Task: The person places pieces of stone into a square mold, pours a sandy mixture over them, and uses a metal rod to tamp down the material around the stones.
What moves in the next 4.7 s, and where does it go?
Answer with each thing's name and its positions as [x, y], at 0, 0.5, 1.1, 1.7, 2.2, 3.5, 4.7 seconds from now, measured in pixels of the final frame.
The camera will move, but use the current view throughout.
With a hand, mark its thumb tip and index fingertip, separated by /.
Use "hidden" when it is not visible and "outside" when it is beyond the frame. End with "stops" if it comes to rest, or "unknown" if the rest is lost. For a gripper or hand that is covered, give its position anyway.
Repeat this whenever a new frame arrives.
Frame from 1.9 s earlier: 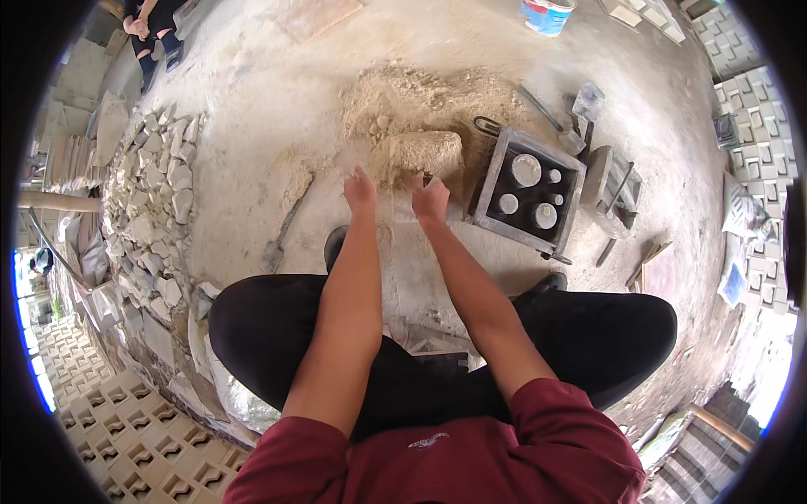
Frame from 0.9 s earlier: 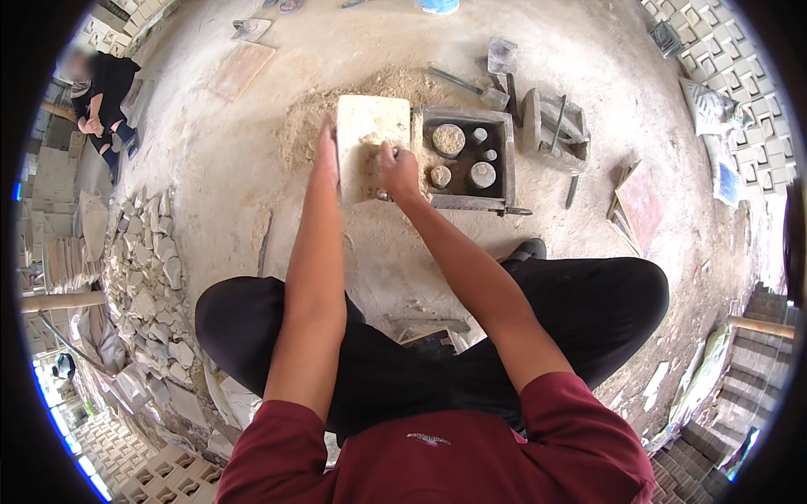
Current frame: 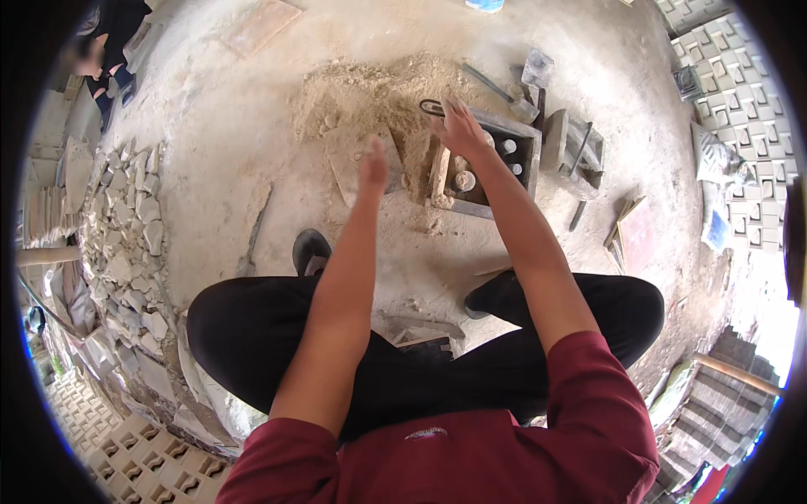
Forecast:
left hand: [375, 137]/[377, 146] [447, 159]/[436, 144] [356, 152]/[356, 148] [409, 158]/[405, 151] [439, 181]/[432, 159] [394, 155]/[393, 148] [401, 153]/[397, 148]
right hand: [438, 116]/[448, 102] [463, 155]/[464, 141] [418, 218]/[421, 182] [409, 167]/[423, 172] [439, 155]/[458, 173] [404, 187]/[401, 179] [416, 166]/[423, 166]

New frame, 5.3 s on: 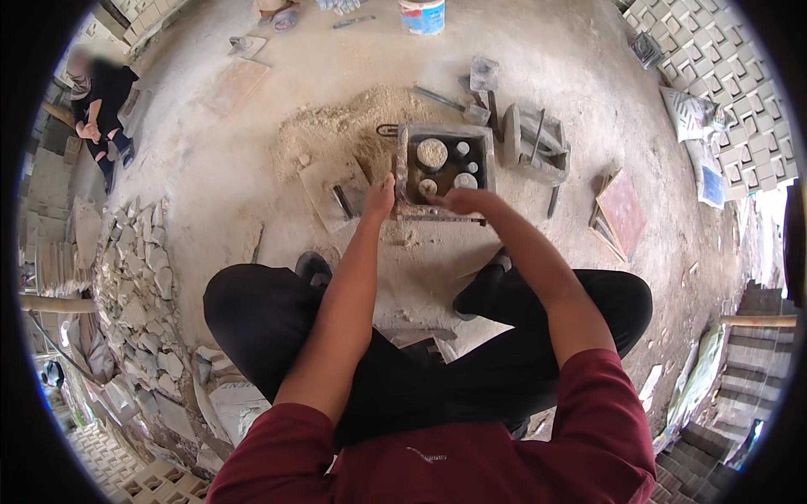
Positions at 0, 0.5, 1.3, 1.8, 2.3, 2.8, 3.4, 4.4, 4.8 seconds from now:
flat square metal scoop with handle: [335, 190] [335, 190] [335, 190] [335, 190] [335, 190] [341, 189] [351, 188] [509, 165] [528, 161]
left hand: [391, 173]/[391, 183] [383, 183]/[388, 191] [391, 174]/[399, 193] [394, 176]/[401, 193] [353, 171]/[352, 177] [320, 219]/[318, 222] [307, 218]/[308, 218] [422, 142]/[439, 150] [464, 144]/[464, 146]
right hand: [431, 201]/[452, 210] [401, 183]/[421, 200] [432, 142]/[441, 148] [417, 144]/[437, 156] [425, 125]/[426, 122] [336, 196]/[353, 198] [343, 185]/[354, 194] [506, 162]/[518, 165] [516, 160]/[534, 163]

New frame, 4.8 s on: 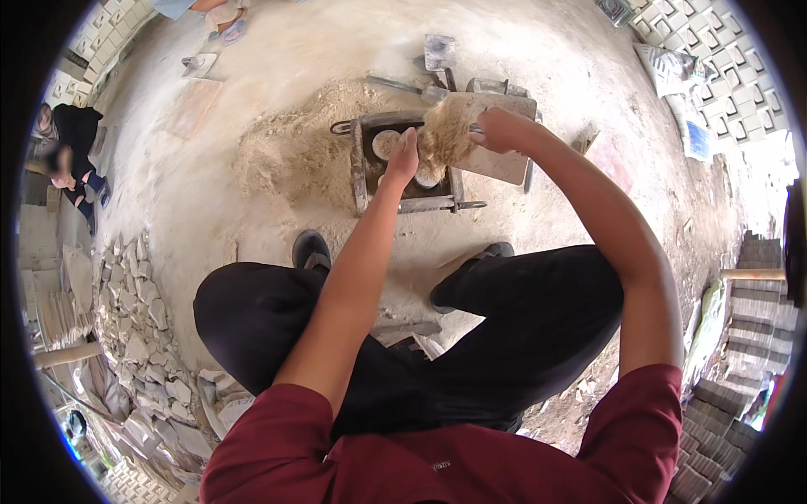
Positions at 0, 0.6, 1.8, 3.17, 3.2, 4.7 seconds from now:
flat square metal scoop with handle: [482, 136] [490, 109] [511, 118] [511, 122] [517, 126] [529, 132]
left hand: [412, 128]/[415, 129] [405, 146]/[405, 159] [413, 194]/[403, 195] [402, 154]/[383, 132] [411, 157]/[392, 134] [432, 184]/[422, 180]
right hand: [469, 137]/[490, 136] [473, 115]/[488, 113] [486, 116]/[509, 118] [492, 121]/[515, 128] [494, 122]/[517, 129] [511, 128]/[526, 132]

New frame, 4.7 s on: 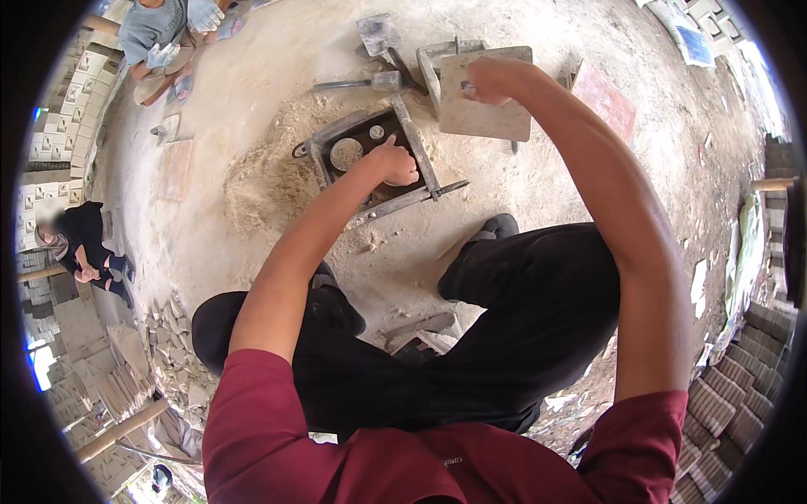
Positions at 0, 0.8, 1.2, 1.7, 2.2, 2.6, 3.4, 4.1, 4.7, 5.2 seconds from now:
flat square metal scoop with handle: [485, 96] [464, 102] [459, 100] [472, 111] [456, 101] [448, 106] [462, 98] [265, 143] [296, 210] [292, 214]
left hand: [411, 175]/[402, 172] [389, 151]/[389, 170] [332, 149]/[334, 155] [337, 139]/[357, 147] [371, 172]/[358, 189] [382, 189]/[368, 206] [408, 164]/[410, 164] [219, 170]/[228, 173] [269, 219]/[287, 227] [285, 161]/[287, 166]
right hand: [468, 96]/[489, 93] [444, 98]/[468, 90] [443, 99]/[468, 94] [455, 112]/[481, 105] [436, 104]/[463, 97] [428, 104]/[452, 92] [439, 101]/[464, 90] [255, 130]/[290, 134] [294, 222]/[307, 214] [340, 124]/[342, 121]

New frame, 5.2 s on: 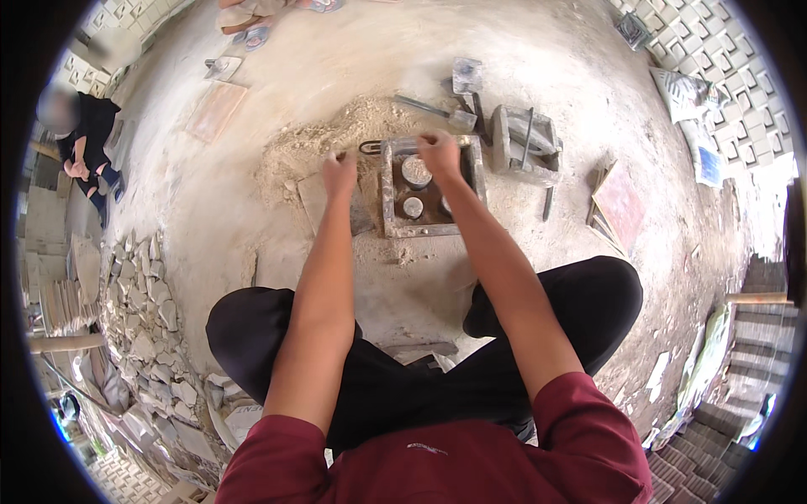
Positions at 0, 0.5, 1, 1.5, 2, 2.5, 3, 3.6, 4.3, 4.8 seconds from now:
metal tamper rod with flat head: hidden hidden [541, 203] [589, 162] [610, 125] [501, 125] [508, 187] [491, 216] stops
small dark metal tamper rod: [453, 92] [453, 92] [453, 92] [453, 92] [453, 92] [453, 92] [453, 92] [453, 92] [464, 109] [489, 116]
left hand: [350, 150]/[346, 156] [426, 143]/[415, 133] [526, 181]/[529, 164] [524, 160]/[527, 146] [494, 104]/[489, 100] [459, 137]/[465, 159] [399, 156]/[375, 146] [420, 136]/[404, 137] [428, 136]/[411, 137] [433, 134]/[420, 133]
right hand: [419, 139]/[420, 138] [489, 164]/[490, 167] [541, 210]/[550, 214] [611, 160]/[611, 172] [648, 72]/[645, 97] [540, 44]/[530, 75] [487, 120]/[498, 133] [463, 104]/[464, 110] [462, 104]/[463, 104] [470, 64]/[472, 67]

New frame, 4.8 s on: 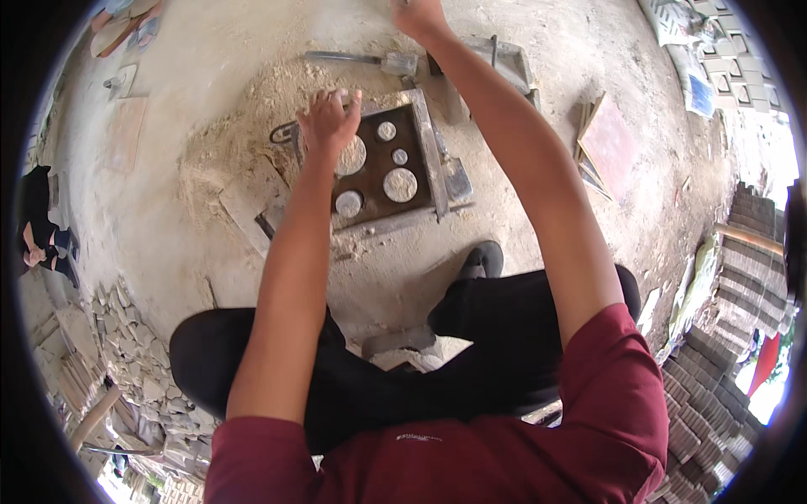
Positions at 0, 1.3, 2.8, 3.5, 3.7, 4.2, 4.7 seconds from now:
small dark metal tamper rod: [430, 54] [425, 95] [418, 79] [421, 84] [432, 90] [440, 125] [453, 169]
left hand: [356, 95]/[340, 93] [311, 163]/[308, 179] [309, 160]/[313, 183] [309, 160]/[314, 188] [310, 158]/[318, 185] [309, 160]/[314, 188] [304, 160]/[311, 187]
right hand: outside [429, 54]/[424, 91] [404, 56]/[411, 86] [404, 61]/[409, 91] [417, 65]/[420, 96] [423, 101]/[426, 129] [443, 135]/[440, 165]

